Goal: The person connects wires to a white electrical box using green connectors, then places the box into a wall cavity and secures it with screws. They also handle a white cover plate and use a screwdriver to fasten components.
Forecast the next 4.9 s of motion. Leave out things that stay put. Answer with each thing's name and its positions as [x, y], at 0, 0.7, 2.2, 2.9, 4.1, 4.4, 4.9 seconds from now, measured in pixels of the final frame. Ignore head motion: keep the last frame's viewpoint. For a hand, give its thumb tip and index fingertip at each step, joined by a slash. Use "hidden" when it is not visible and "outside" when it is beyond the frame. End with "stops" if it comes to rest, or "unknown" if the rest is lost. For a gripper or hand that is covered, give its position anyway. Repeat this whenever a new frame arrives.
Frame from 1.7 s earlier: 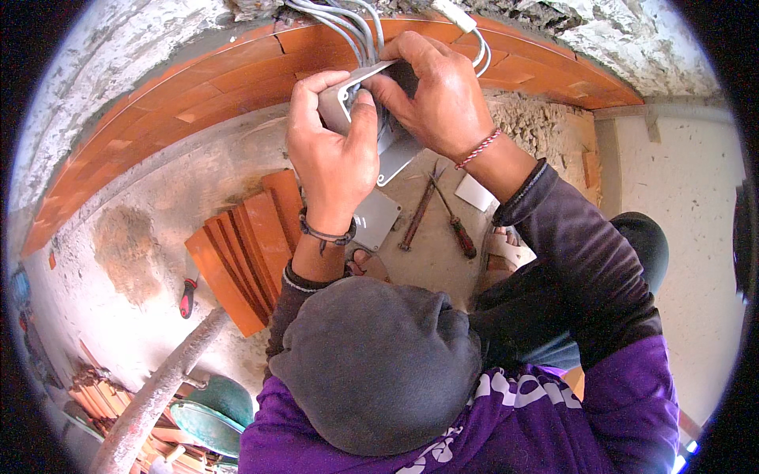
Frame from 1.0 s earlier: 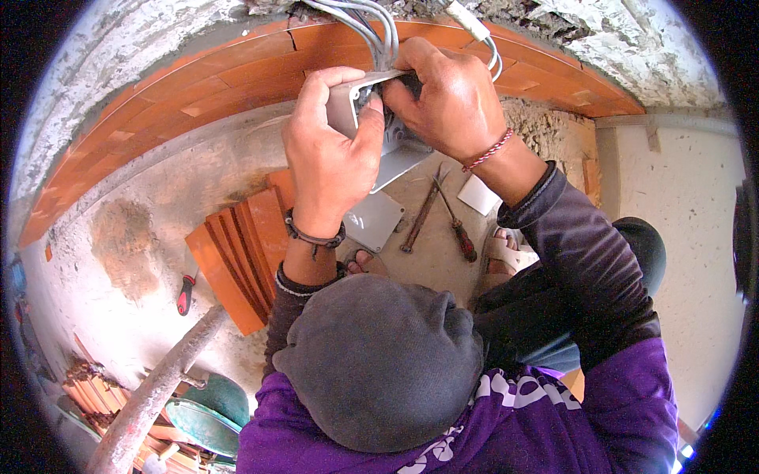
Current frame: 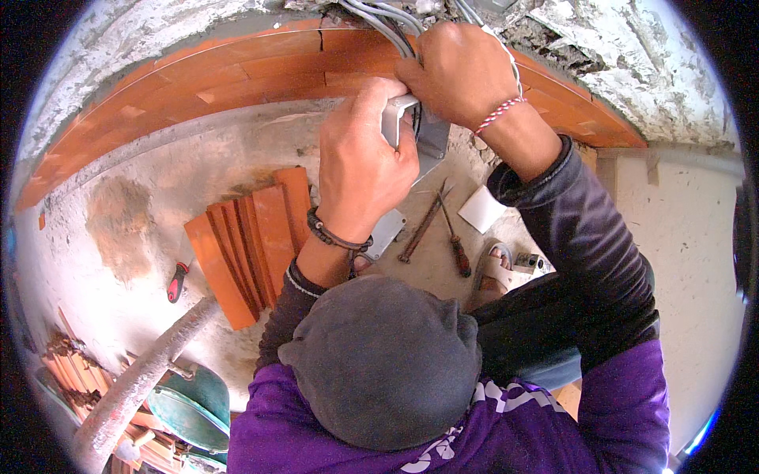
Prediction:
grey plastic junction box: [413, 133] [420, 138] [418, 143] [415, 144] [408, 148] [407, 153] [412, 157]
thin dark cables with green connectors: hidden [417, 126] [409, 136] [402, 134] [399, 139] [401, 140] [405, 140]
grey network cables with clear plugs: [397, 33] [412, 30] [418, 61] [413, 56] [408, 66] stops
left hand: [404, 116]/[401, 91] [409, 103]/[398, 85] [405, 108]/[394, 90] [404, 107]/[396, 89] [393, 112]/[386, 99] [398, 121]/[391, 107] [403, 124]/[394, 112]
right hand: [407, 61]/[434, 64] [414, 72]/[437, 69] [422, 106]/[435, 87] [431, 68]/[425, 53] [413, 110]/[414, 77] [424, 108]/[422, 80] [434, 116]/[429, 66]

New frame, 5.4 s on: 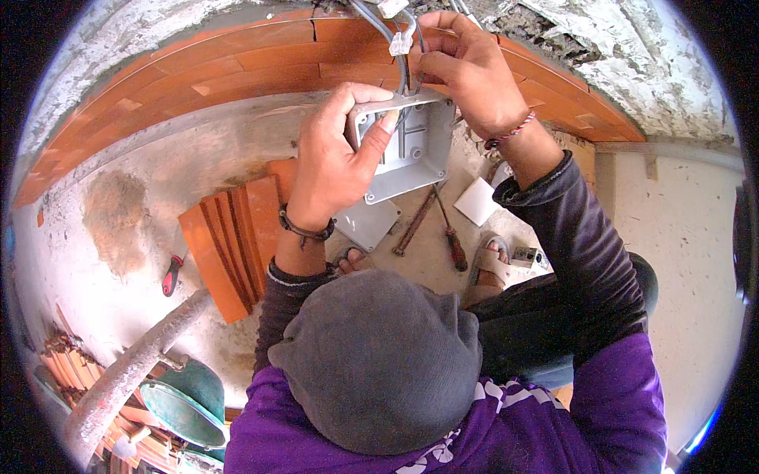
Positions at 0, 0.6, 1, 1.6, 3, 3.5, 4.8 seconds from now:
grey plastic junction box: [403, 147] [405, 142] [403, 153] [403, 161] [384, 178] [373, 194] [357, 182]
thin dark cables with green connectors: [400, 118] [390, 128] [391, 137] [393, 140] [377, 147] [357, 159] [383, 145]
left hand: [396, 117]/[387, 102] [375, 89]/[380, 78] [379, 98]/[378, 97] [378, 111]/[377, 111] [363, 127]/[366, 126] [341, 137]/[366, 138] [325, 106]/[351, 112]
right hand: [415, 65]/[411, 31] [385, 107]/[424, 46] [403, 116]/[426, 70] [413, 117]/[428, 71] [393, 97]/[398, 83] [403, 79]/[394, 75] [447, 137]/[447, 130]

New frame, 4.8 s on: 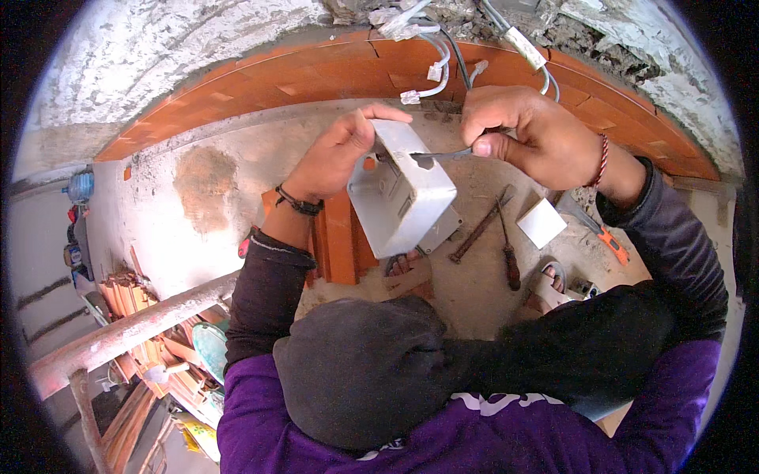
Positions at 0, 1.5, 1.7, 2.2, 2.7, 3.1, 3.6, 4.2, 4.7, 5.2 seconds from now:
grey plastic junction box: [400, 187] [426, 188] [423, 186] [431, 191] [410, 194] [402, 193] [400, 199] [415, 194] [416, 196] [367, 210]
thin dark cables with green connectors: [417, 158] [403, 181] [398, 170] [418, 175] [420, 166] [421, 161] [441, 167] [456, 171] [463, 179] [473, 120]
left hand: [371, 122]/[402, 125] [405, 124]/[411, 121] [407, 123]/[413, 122] [422, 123]/[426, 127] [389, 135]/[399, 136] [376, 131]/[383, 137] [388, 148]/[397, 140] [419, 141]/[410, 131] [432, 141]/[420, 133] [360, 155]/[354, 156]
right hand: [477, 154]/[478, 147] [467, 144]/[465, 145] [475, 129]/[477, 130] [503, 129]/[498, 134] [514, 115]/[516, 117] [506, 92]/[511, 101] [516, 92]/[523, 97] [495, 157]/[481, 139] [488, 177]/[491, 163] [505, 166]/[494, 144]

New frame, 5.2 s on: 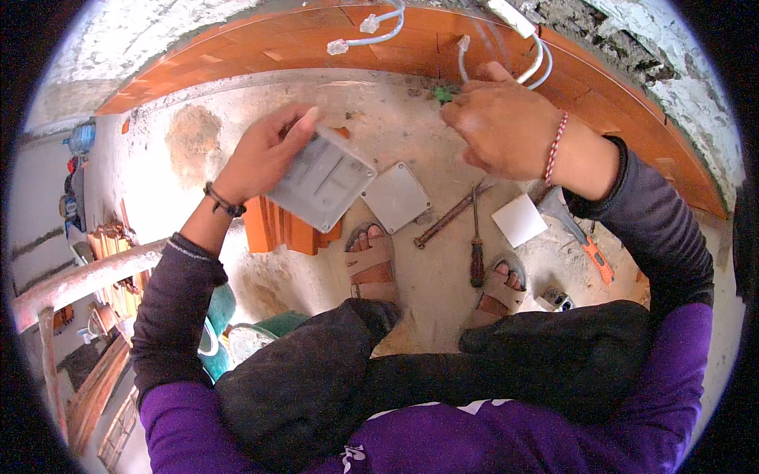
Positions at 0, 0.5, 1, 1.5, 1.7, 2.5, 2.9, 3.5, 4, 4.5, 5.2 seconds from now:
grey plastic junction box: [320, 178] [403, 218] [315, 198] [323, 191] [381, 190] [395, 203] [340, 206] [313, 205] [330, 207] [397, 197] [441, 194]
grey square box lid with corner holes: [396, 198] [396, 198] [390, 202] [480, 143] [473, 166] [396, 200] [343, 202] [314, 203] [328, 209] [392, 196] [434, 194]
thin dark cables with green connectors: [446, 95] [438, 67] stops
small metal screw: hidden hidden hidden [401, 185] [401, 185] [397, 187] [396, 188] hidden hidden [452, 219] [474, 230]
left hand: [315, 120]/[316, 122] [375, 177]/[374, 184] [269, 165]/[297, 170] [279, 163]/[306, 167] [337, 153]/[353, 157] [396, 188]/[373, 161] [336, 187]/[320, 176] [295, 187]/[291, 184] [308, 189]/[304, 185] [380, 174]/[365, 164] [431, 177]/[402, 155]
right hand: [477, 148]/[468, 123] [491, 207]/[482, 194] [415, 215]/[382, 181] [492, 171]/[486, 111] [488, 197]/[480, 129] [462, 167]/[461, 149] [415, 198]/[410, 189] [426, 167]/[426, 158] [423, 239]/[424, 236] [454, 227]/[456, 222] [466, 232]/[470, 229]

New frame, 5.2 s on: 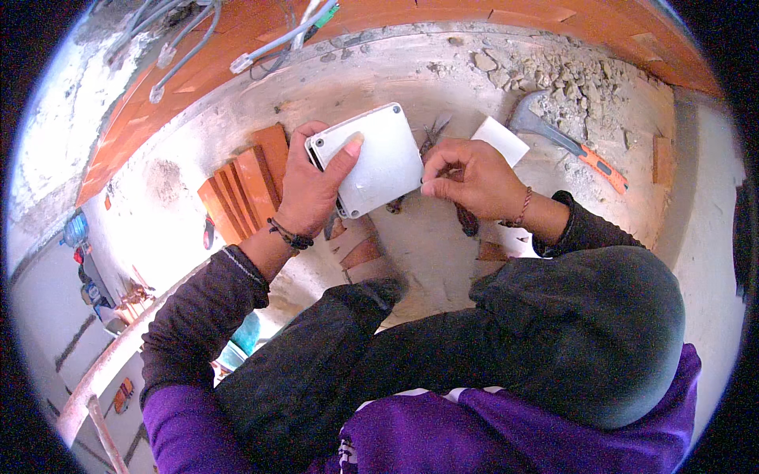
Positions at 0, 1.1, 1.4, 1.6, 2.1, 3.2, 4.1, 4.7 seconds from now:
grey plastic junction box: [359, 164] [387, 117] [356, 120] [346, 119] stops
grey square box lid with corner holes: [368, 160] [430, 79] [477, 114] [460, 145] [424, 203] [426, 199] [428, 197] [426, 204]
small metal screw: [422, 186] hidden hidden hidden [474, 188] [480, 177] [482, 176] [470, 182]
left hand: [360, 143]/[329, 129] [358, 55]/[368, 63] [312, 99]/[326, 103] [330, 102]/[310, 99] [422, 191]/[426, 183] [416, 189]/[426, 174] [419, 190]/[428, 171] [422, 194]/[427, 184]
right hand: [428, 186]/[432, 180] [487, 80]/[497, 94] [523, 129]/[529, 131] [507, 156]/[512, 156] [471, 196]/[478, 191] [472, 187]/[480, 181] [477, 184]/[483, 182] [468, 189]/[474, 190]

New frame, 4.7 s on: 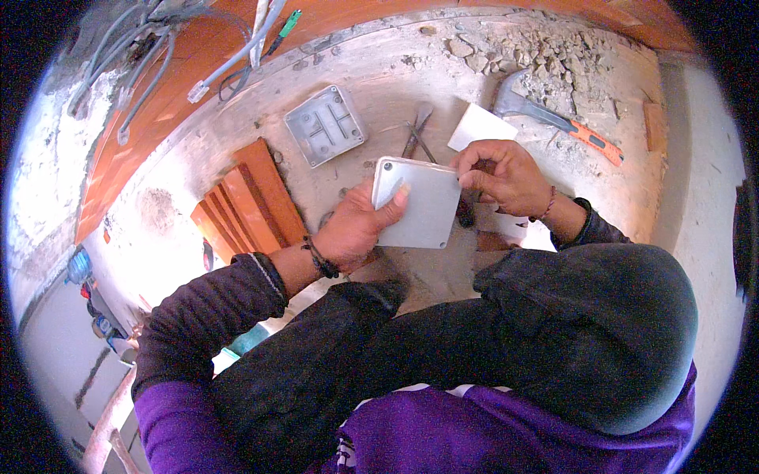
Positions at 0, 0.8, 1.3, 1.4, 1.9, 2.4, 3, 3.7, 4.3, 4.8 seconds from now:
grey square box lid with corner holes: [416, 203] [409, 184] [385, 138] [351, 132] [288, 152] [261, 163] [236, 222] [237, 237] [326, 149] [373, 109]
small white square cover plate: [480, 128] [480, 128] [480, 128] [480, 128] [543, 158] stops
rusty steel chisel: [414, 136] [414, 136] [414, 136] [414, 136] [414, 136] [414, 136] [398, 175] [453, 217] stops
small metal screw: [458, 175] [453, 152] [436, 97] [397, 85] [313, 101] [277, 113] [237, 175] [225, 191] [323, 90] hidden
small metal screw: hidden hidden hidden hidden hidden hidden hidden hidden [403, 132] [395, 165]
left hand: [410, 194]/[416, 182] [398, 171]/[408, 164] [363, 118]/[381, 110] [328, 116]/[347, 108] [255, 143]/[277, 130] [233, 155]/[248, 141] [211, 226]/[222, 211] [205, 246]/[225, 226] [284, 162]/[318, 137] [340, 115]/[370, 90]
right hand: [458, 182]/[465, 182] [451, 157]/[459, 154] [452, 111]/[446, 99] [474, 122]/[454, 99] [550, 174]/[543, 131] [491, 191]/[475, 163] [420, 187]/[407, 171] [352, 173]/[345, 170] [408, 135]/[407, 128] [416, 166]/[409, 160]

